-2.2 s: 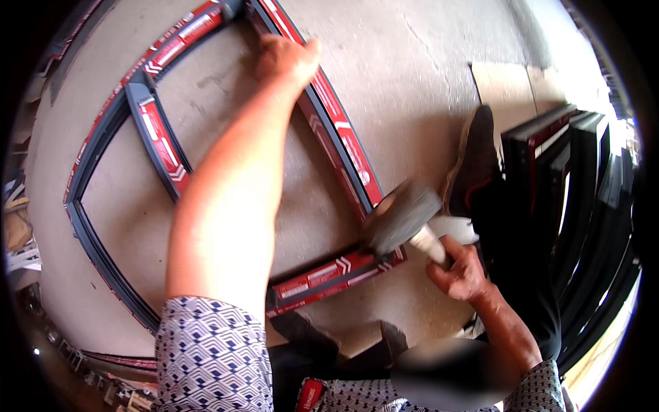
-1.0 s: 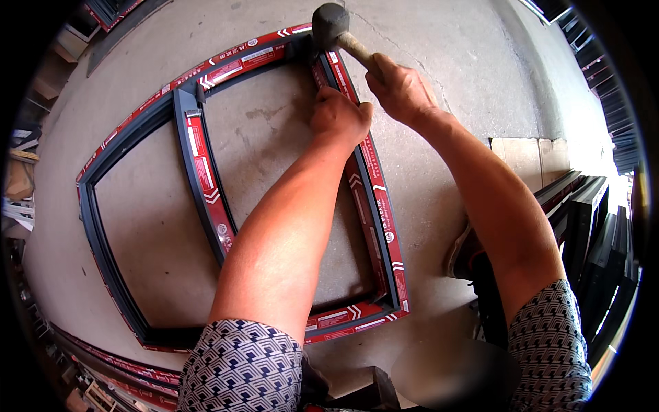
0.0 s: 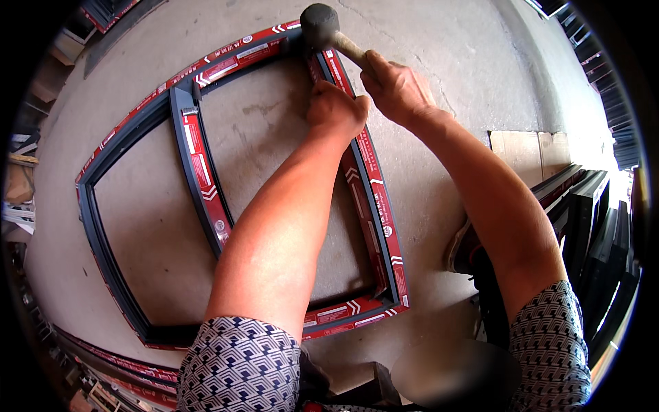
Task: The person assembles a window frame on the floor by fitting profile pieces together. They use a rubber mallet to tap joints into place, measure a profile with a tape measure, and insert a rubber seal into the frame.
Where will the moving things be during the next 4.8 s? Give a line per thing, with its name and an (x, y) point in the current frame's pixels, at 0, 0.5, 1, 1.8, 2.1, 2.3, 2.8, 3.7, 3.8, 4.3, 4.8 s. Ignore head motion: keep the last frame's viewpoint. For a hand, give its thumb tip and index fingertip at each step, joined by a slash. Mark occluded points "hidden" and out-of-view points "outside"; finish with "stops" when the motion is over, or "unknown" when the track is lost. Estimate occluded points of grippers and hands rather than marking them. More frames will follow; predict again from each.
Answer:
rubber mallet with wooden handle: (334, 37) (332, 28) (336, 32) (332, 40) (337, 43) (312, 47) (301, 55) (315, 22) (317, 16) (322, 26) (317, 40)
left hand: (358, 100)/(314, 93) (357, 99)/(313, 94) (358, 99)/(316, 96) (359, 102)/(317, 95) (362, 103)/(319, 96) (346, 108)/(327, 93) (352, 109)/(340, 94) (350, 109)/(322, 91) (350, 108)/(318, 93) (361, 100)/(318, 98) (351, 108)/(320, 95)
right hand: (364, 73)/(371, 67) (361, 68)/(369, 60) (366, 72)/(372, 66) (364, 79)/(369, 71) (367, 91)/(368, 78) (339, 94)/(333, 63) (339, 100)/(310, 54) (339, 55)/(340, 40) (340, 55)/(342, 38) (348, 63)/(348, 43) (352, 80)/(345, 57)

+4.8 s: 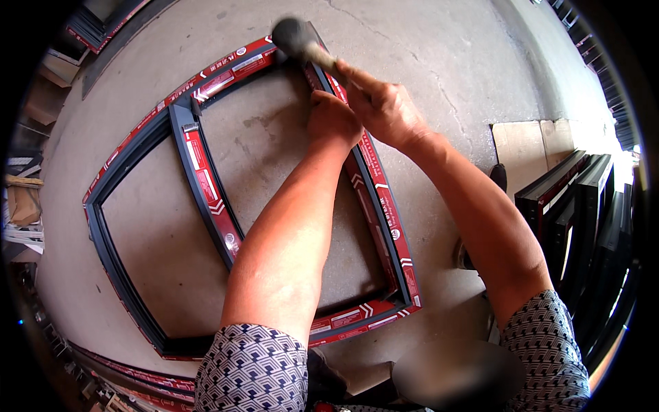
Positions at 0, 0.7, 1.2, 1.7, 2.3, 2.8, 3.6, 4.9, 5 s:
rubber mallet with wooden handle: (308, 48) (280, 47) (265, 49) (289, 55) (269, 53) (283, 57) (358, 273) (364, 281) (364, 279)
dark window frame with red protective tape: (245, 195) (240, 196) (242, 195) (243, 197) (241, 196) (242, 198) (239, 219) (236, 229) (238, 229)
left hand: (350, 113)/(317, 102) (351, 113)/(332, 94) (351, 112)/(323, 99) (350, 110)/(318, 100) (346, 113)/(311, 106) (346, 114)/(309, 107) (349, 97)/(302, 91) (344, 94)/(293, 87) (344, 93)/(292, 86)
right hand: (347, 87)/(338, 64) (332, 97)/(310, 61) (308, 93)/(285, 60) (326, 97)/(294, 51) (317, 97)/(287, 59) (318, 98)/(287, 58) (395, 323)/(389, 298) (398, 329)/(386, 305) (400, 328)/(389, 303)

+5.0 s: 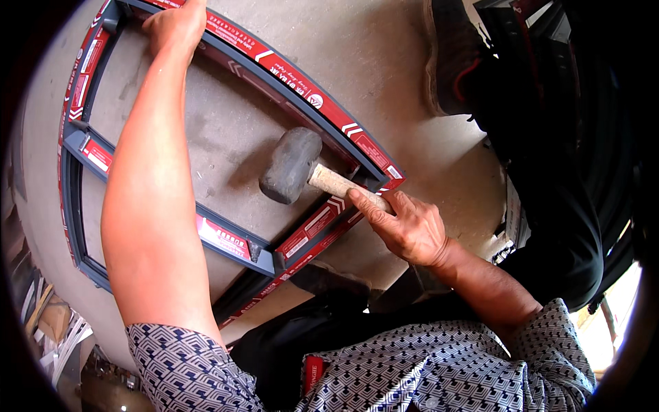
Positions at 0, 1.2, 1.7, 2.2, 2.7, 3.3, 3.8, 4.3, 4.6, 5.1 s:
rubber mallet with wooden handle: (311, 173) (353, 204) (401, 233) outside outside outside outside stops
dark window frame with red protective tape: (187, 183) (188, 180) (178, 185) (171, 208) (157, 185) (145, 156) (142, 154) (136, 150) stops
left hand: outside/(152, 29) (227, 9)/(183, 43) (170, 170)/(178, 180) (167, 184)/(186, 188) (213, 82)/(200, 97) (208, 3)/(187, 35) (219, 14)/(180, 42) (226, 14)/(189, 42) (222, 15)/(187, 38) (215, 11)/(183, 40)
right hand: (386, 217)/(353, 193) (393, 244)/(402, 226) (411, 254)/(422, 238) (491, 309)/(491, 298) outside outside outside (132, 22)/outside (137, 23)/outside (124, 12)/outside

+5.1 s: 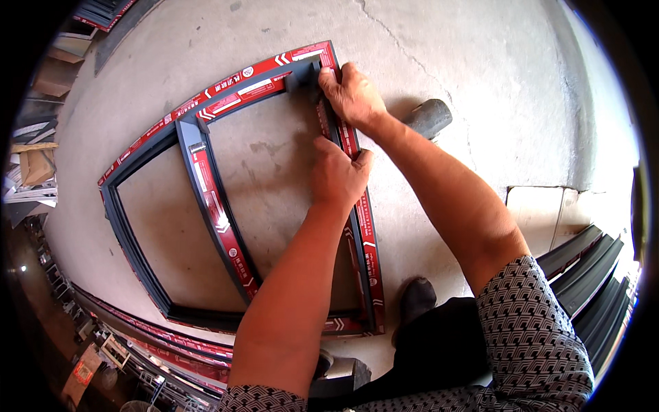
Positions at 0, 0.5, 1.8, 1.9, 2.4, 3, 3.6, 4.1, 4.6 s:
right hand: (313, 82)/(341, 83) (314, 76)/(329, 84) (323, 78)/(344, 92) (322, 79)/(343, 91) (317, 75)/(333, 86) (314, 78)/(331, 86) (322, 114)/(348, 106) (322, 120)/(342, 114) (321, 118)/(351, 110)

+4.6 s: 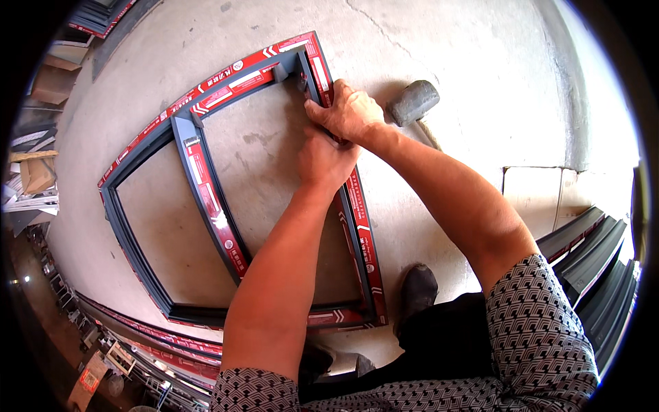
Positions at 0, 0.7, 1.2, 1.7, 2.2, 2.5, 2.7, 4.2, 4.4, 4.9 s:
dark window frame with red protective tape: (240, 199) (252, 208) (247, 197) (242, 197) (241, 197) (241, 193) stops
left hand: (360, 137)/(321, 126) (354, 130)/(317, 124) (361, 137)/(344, 148) (362, 141)/(328, 134) (359, 142)/(322, 139) (357, 138)/(326, 139) (359, 138)/(330, 140) (362, 141)/(320, 136) stops
right hand: (307, 107)/(337, 100) (307, 102)/(335, 92) (273, 118)/(273, 99) (234, 137)/(241, 124) (229, 129)/(231, 113) (238, 138)/(237, 122) (223, 144)/(224, 124) (262, 121)/(261, 108) (249, 131)/(247, 114) (265, 121)/(267, 107)

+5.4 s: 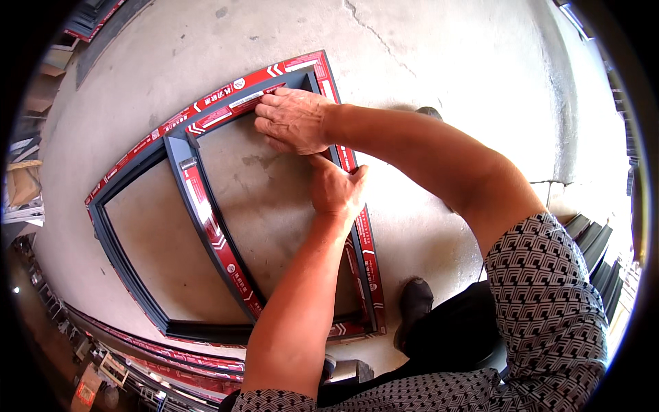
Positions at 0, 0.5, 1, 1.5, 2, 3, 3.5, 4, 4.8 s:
rubber mallet with wooden handle: (429, 113) (429, 113) (375, 107) (274, 124) (279, 123) (279, 118) (323, 101) (427, 212) hidden
dark window frame with red protective tape: (241, 214) (239, 215) (241, 214) (240, 216) (241, 214) (242, 215) (248, 223) (258, 253) (272, 294)
left hand: (364, 162)/(319, 157) (363, 167)/(328, 164) (364, 166)/(327, 161) (358, 163)/(331, 160) (356, 161)/(327, 159) (357, 167)/(323, 164) (354, 158)/(316, 153) (356, 142)/(312, 137) (371, 240)/(350, 226)
right hand: (271, 141)/(271, 125) (437, 166)/(454, 148) (398, 163)/(404, 151) (319, 185)/(322, 151) (320, 185)/(321, 139) (307, 181)/(312, 137) (352, 174)/(361, 143) (422, 219)/(432, 198) (384, 311)/(396, 301)

